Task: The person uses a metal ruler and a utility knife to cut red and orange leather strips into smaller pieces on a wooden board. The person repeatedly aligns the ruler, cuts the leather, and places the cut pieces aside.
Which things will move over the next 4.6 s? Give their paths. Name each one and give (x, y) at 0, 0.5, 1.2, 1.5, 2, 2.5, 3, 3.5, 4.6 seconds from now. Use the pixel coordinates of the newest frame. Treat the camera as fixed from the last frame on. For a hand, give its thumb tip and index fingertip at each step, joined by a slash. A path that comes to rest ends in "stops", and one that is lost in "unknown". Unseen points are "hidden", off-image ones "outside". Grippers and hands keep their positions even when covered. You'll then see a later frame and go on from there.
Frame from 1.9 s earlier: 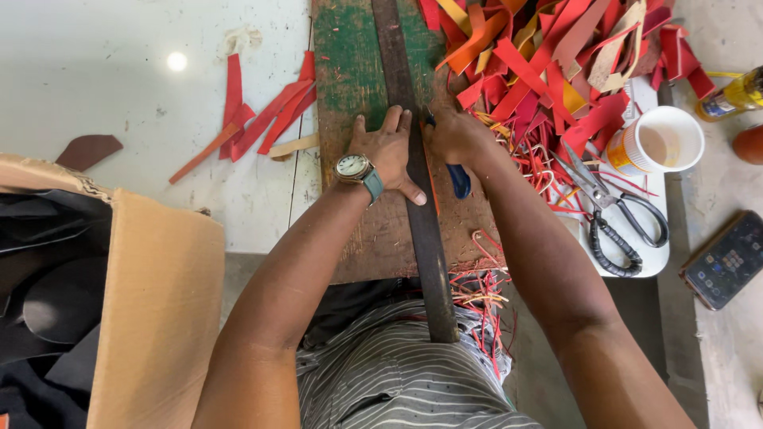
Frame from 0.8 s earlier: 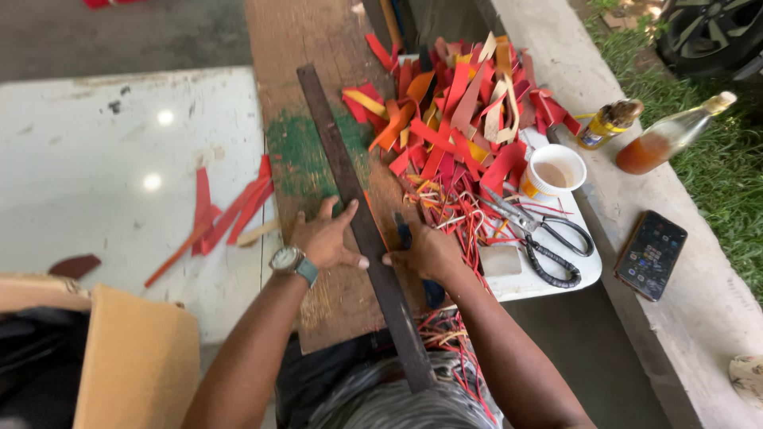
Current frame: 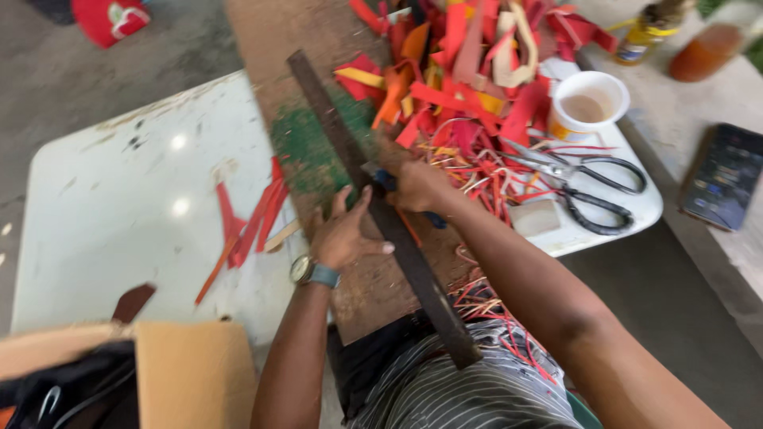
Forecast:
long dark metal ruler: (379, 205) (372, 204) (364, 202) (362, 203) (361, 200) (367, 200) (366, 189) (402, 184) (408, 176)
blue utility knife: (403, 195) (390, 187) (392, 201) (391, 199) (385, 198) (401, 200) (508, 318) (524, 308) (527, 297)
orange leather strip: (399, 217) (394, 216) (392, 230) (389, 230) (389, 230) (397, 229) (386, 225) (375, 221) (372, 235)
left hand: (393, 254)/(365, 186) (386, 256)/(361, 189) (379, 259)/(355, 191) (374, 256)/(352, 188) (375, 258)/(354, 189) (381, 254)/(358, 185) (386, 251)/(361, 183) (363, 231)/(364, 213) (363, 236)/(360, 235)
right hand: (390, 198)/(382, 157) (377, 191)/(382, 172) (381, 208)/(391, 197) (385, 201)/(379, 186) (385, 203)/(380, 190) (378, 196)/(375, 148) (471, 324)/(466, 290) (491, 299)/(467, 257) (492, 285)/(465, 240)

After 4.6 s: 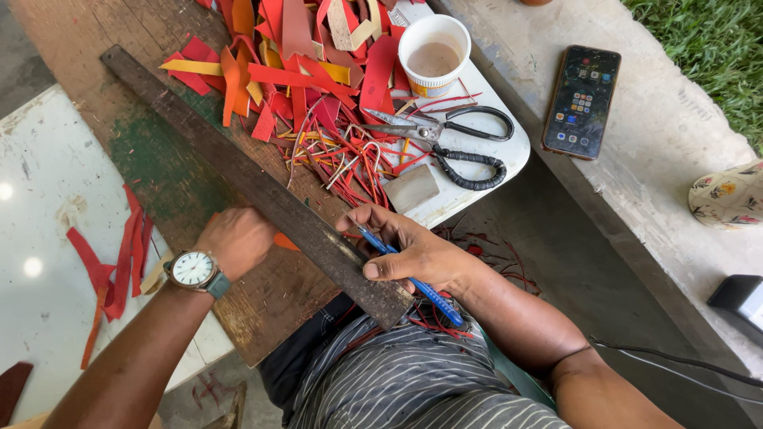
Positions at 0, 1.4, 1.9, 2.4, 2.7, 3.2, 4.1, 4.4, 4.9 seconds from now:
long dark metal ruler: (248, 181) (298, 184) (305, 179) (281, 205) (272, 209) (284, 197) (267, 197) (271, 203) (271, 203)
blue utility knife: (409, 275) (429, 239) (437, 254) (414, 290) (404, 294) (418, 268) (399, 290) (401, 291) (394, 291)
orange leather strip: (272, 235) (220, 234) (220, 234) (220, 234) (220, 234) (220, 234) (243, 211) stops
right hand: (366, 276)/(343, 229) (397, 234)/(381, 193) (406, 242)/(393, 201) (381, 285)/(365, 245) (373, 294)/(355, 253) (390, 263)/(377, 228) (367, 290)/(359, 256) (371, 291)/(360, 256) (364, 290)/(353, 252)

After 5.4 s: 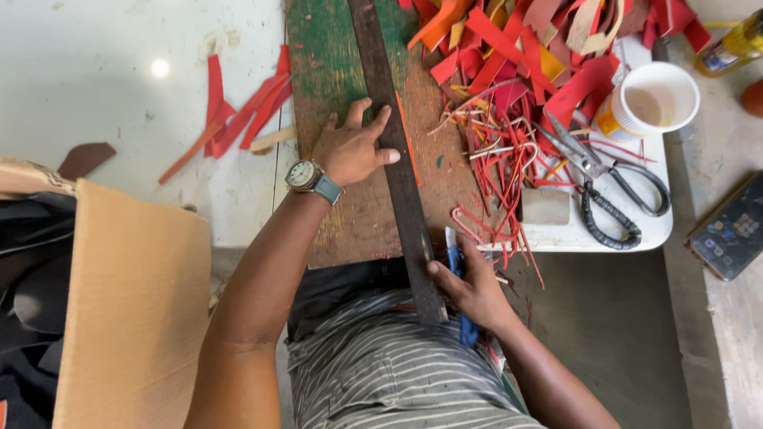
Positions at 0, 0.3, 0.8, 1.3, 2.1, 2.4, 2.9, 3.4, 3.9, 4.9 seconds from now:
long dark metal ruler: (393, 141) (394, 140) (400, 150) (404, 153) (405, 155) (405, 157) (407, 150) (403, 146) (404, 154) (405, 148)
blue utility knife: (460, 286) (468, 213) (443, 137) (443, 136) (437, 144) (437, 152) (452, 205) (460, 194) (438, 135) (475, 263)
orange leather strip: (407, 136) (408, 139) (407, 141) (409, 144) (414, 150) (414, 152) (412, 140) stops
left hand: (397, 156)/(385, 107) (401, 173)/(384, 90) (405, 184)/(390, 91) (408, 185)/(392, 93) stops
right hand: (435, 261)/(447, 227) (457, 185)/(456, 192) (420, 111)/(427, 107) (416, 110)/(432, 109) (414, 120)/(430, 111) (415, 131)/(433, 126) (425, 178)/(446, 177) (440, 164)/(453, 162) (414, 109)/(429, 109) (444, 232)/(461, 226)

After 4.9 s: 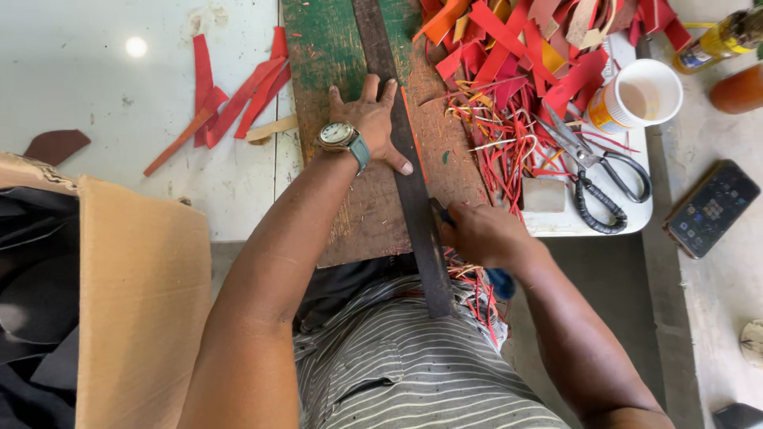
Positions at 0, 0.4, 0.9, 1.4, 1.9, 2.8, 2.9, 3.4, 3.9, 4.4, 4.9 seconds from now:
long dark metal ruler: (401, 137) (400, 143) (403, 149) (405, 143) (393, 132) (371, 134) (376, 134) (452, 115) (439, 118) (437, 114) (438, 111)
blue utility knife: (472, 250) (434, 129) (429, 139) (463, 241) (430, 130) (473, 280) (451, 286) (549, 253) (522, 253) (524, 249) (526, 246)
orange leather strip: (414, 133) (415, 142) (418, 149) (415, 137) (411, 136) (397, 137) (396, 137) (389, 138) (420, 99) outside outside
tan leather strip: (273, 127) (273, 127) (273, 127) (273, 127) (273, 127) (273, 127) (273, 127) (273, 127) (273, 127) (257, 101) (240, 75)
red leather strip with dark tip: (262, 100) (262, 100) (262, 100) (262, 100) (262, 100) (262, 100) (262, 100) (262, 100) (262, 100) (256, 88) (295, 81)
flared red leather strip: (278, 55) (278, 55) (278, 55) (278, 55) (278, 55) (278, 55) (278, 55) (278, 55) (278, 55) (269, 59) (238, 84)
left hand: (405, 179)/(389, 77) (407, 183)/(386, 82) (409, 186)/(389, 85) (409, 181)/(389, 79) (402, 179)/(382, 79) (387, 176)/(368, 79) (386, 176)/(368, 80) (380, 112)/(354, 86) (426, 108)/(427, 87) (281, 123)/(270, 85) (243, 91)/(235, 81)
right hand: (443, 221)/(457, 215) (415, 101)/(424, 98) (409, 118)/(422, 116) (437, 217)/(454, 214) (408, 111)/(429, 91) (439, 273)/(447, 239) (418, 281)/(429, 244) (515, 244)/(528, 211) (493, 245)/(504, 225) stops

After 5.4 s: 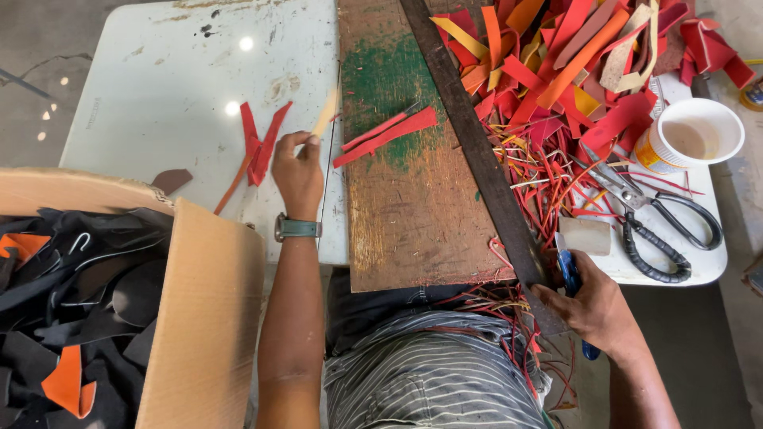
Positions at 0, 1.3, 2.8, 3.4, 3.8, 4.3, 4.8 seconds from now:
long dark metal ruler: (479, 155) (472, 143) (478, 155) (480, 155) (455, 162) (433, 170) (434, 176)
blue utility knife: (575, 294) (571, 294) (458, 403) (555, 297) (519, 307) (478, 314) (476, 317)
tan leather strip: (324, 117) hidden (310, 157) stops
red leather strip with dark tip: (381, 126) (364, 101) (443, 165) (443, 165) (443, 165) (448, 175) (449, 179)
flared red leather strip: (386, 136) (386, 136) (386, 136) (339, 131) (337, 138) stops
left hand: (313, 136)/(308, 136) (357, 103)/(345, 74) (432, 163)/(414, 136) (349, 144)/(343, 128) (412, 138)/(406, 115) (426, 164)/(423, 135) (427, 166)/(422, 135)
right hand: (536, 292)/(554, 265) (530, 289)/(544, 256) outside/(441, 386) (522, 301)/(553, 250) (490, 326)/(505, 256) (448, 319)/(467, 262) (448, 321)/(468, 262)

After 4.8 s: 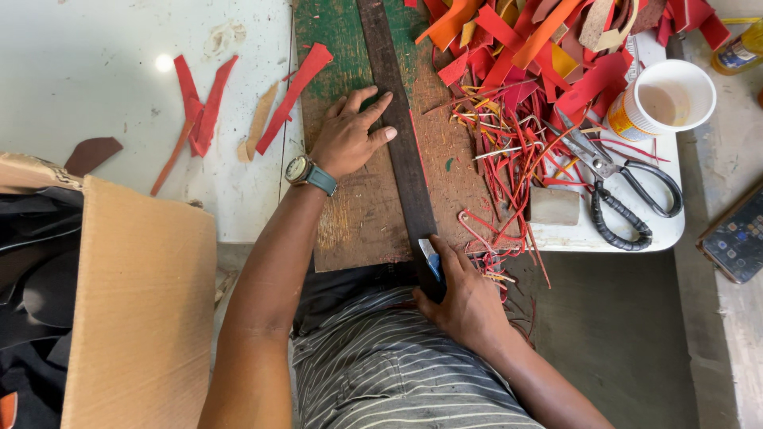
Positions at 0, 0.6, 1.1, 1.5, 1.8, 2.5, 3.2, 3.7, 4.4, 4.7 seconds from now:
long dark metal ruler: (401, 141) (403, 141) (399, 147) (400, 148) (400, 146) (400, 143) (400, 144) (402, 143) (413, 152) (414, 156)
blue utility knife: (444, 288) (588, 269) (569, 262) (572, 254) (593, 253) (590, 252) (579, 253) (616, 237) (451, 135) (447, 129)
left hand: (393, 130)/(387, 95) (407, 172)/(388, 92) (405, 170)/(389, 87) (405, 170)/(386, 89) (404, 169)/(384, 89) (405, 170)/(386, 89) (404, 170)/(387, 89) (405, 170)/(388, 89) (412, 188)/(393, 89) (414, 185)/(396, 91)
right hand: (416, 293)/(436, 233) (570, 265)/(579, 224) (557, 251)/(545, 221) (568, 248)/(551, 215) (575, 251)/(566, 215) (568, 248)/(577, 196) (563, 235)/(557, 213) (601, 212)/(602, 185) (433, 108)/(444, 117) (424, 103)/(440, 105)

